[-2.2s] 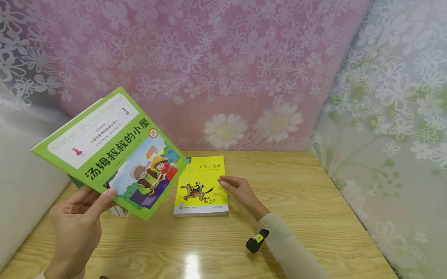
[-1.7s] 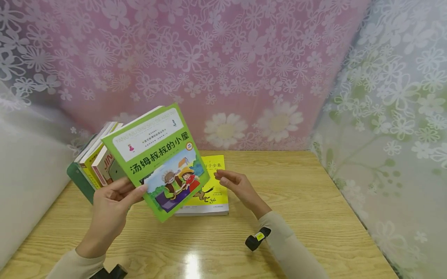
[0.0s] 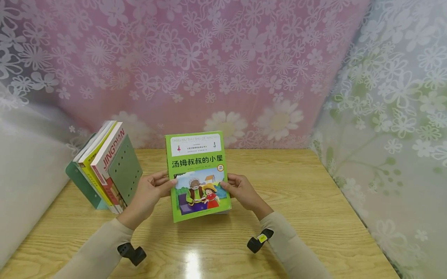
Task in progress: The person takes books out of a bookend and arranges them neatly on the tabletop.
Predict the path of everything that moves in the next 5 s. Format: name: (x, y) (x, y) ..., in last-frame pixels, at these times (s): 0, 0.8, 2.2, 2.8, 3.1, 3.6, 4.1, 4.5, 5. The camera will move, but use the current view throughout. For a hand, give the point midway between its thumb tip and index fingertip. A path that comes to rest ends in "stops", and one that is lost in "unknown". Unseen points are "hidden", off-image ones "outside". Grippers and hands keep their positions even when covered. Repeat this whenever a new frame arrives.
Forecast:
mint green book with cat illustration: (93, 157) (93, 157) (93, 157) (93, 157) (93, 157) (93, 157) (93, 157) (92, 161) (91, 168)
left hand: (180, 174) (163, 166) (77, 164) (85, 173) (92, 174) (98, 176) (104, 178) (104, 179) (103, 182)

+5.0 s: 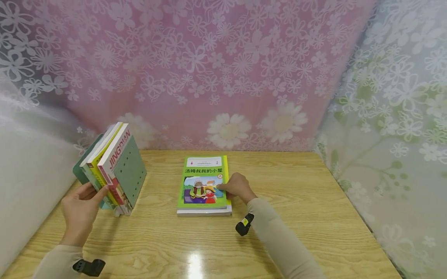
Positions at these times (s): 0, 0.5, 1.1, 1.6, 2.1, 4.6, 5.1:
mint green book with cat illustration: (98, 167) (98, 174) (97, 181) (98, 187) (96, 193) hidden (104, 142)
left hand: (109, 182) (108, 183) (104, 188) (102, 194) (99, 198) unknown
right hand: (226, 189) (228, 190) (229, 187) (231, 186) (231, 184) (234, 176) (228, 170)

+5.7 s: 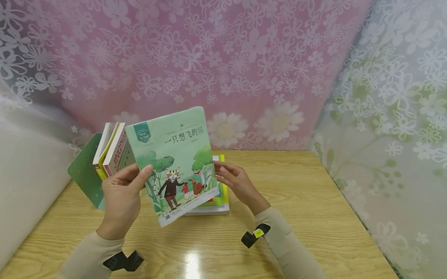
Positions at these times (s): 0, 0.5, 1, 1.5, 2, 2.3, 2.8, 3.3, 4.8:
mint green book with cat illustration: (175, 164) (190, 176) (192, 181) (191, 184) (198, 177) (201, 169) (203, 167) (202, 176) (202, 180)
left hand: (154, 167) (171, 171) (171, 171) (167, 170) (153, 165) (139, 162) (112, 164) (98, 166) (112, 173)
right hand: (221, 165) (218, 174) (218, 179) (219, 181) (223, 176) (226, 171) (226, 169) (223, 175) (227, 185)

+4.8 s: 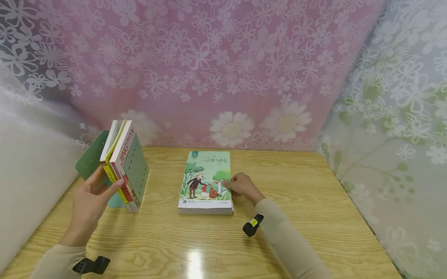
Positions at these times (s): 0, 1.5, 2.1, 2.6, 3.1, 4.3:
yellow folk tales book with two figures: (115, 162) (114, 165) (115, 164) (114, 167) (110, 172) (97, 184)
left hand: (119, 171) (125, 175) (125, 175) (124, 177) (122, 181) (103, 194)
right hand: (232, 185) (234, 180) (238, 175) (237, 174) (232, 170) (216, 178)

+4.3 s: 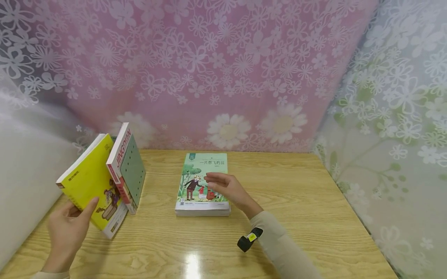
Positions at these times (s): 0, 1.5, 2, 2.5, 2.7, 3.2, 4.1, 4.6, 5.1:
yellow folk tales book with two figures: (94, 185) hidden hidden hidden (108, 161) (157, 173) (172, 181) (173, 182) (180, 180)
right hand: (213, 179) (203, 181) (203, 181) (204, 181) (204, 181) (206, 180) (207, 187) stops

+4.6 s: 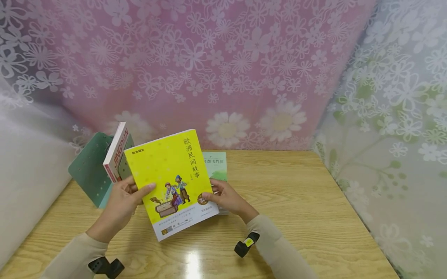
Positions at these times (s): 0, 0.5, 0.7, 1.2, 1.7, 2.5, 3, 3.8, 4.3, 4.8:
yellow folk tales book with two figures: (172, 182) (179, 180) (187, 175) (197, 167) (201, 172) (201, 175) stops
red and white JINGDIAN book: (118, 157) (118, 157) (118, 157) (118, 157) (118, 157) (118, 157) (117, 162) (118, 164) (118, 165) (116, 170)
left hand: (160, 178) (152, 174) (150, 175) (129, 171) (101, 164) (129, 174) (131, 178) (132, 184) (133, 186) (130, 188)
right hand: (204, 189) (207, 187) (211, 182) (219, 178) (222, 180) (221, 182) (222, 184) (226, 188) stops

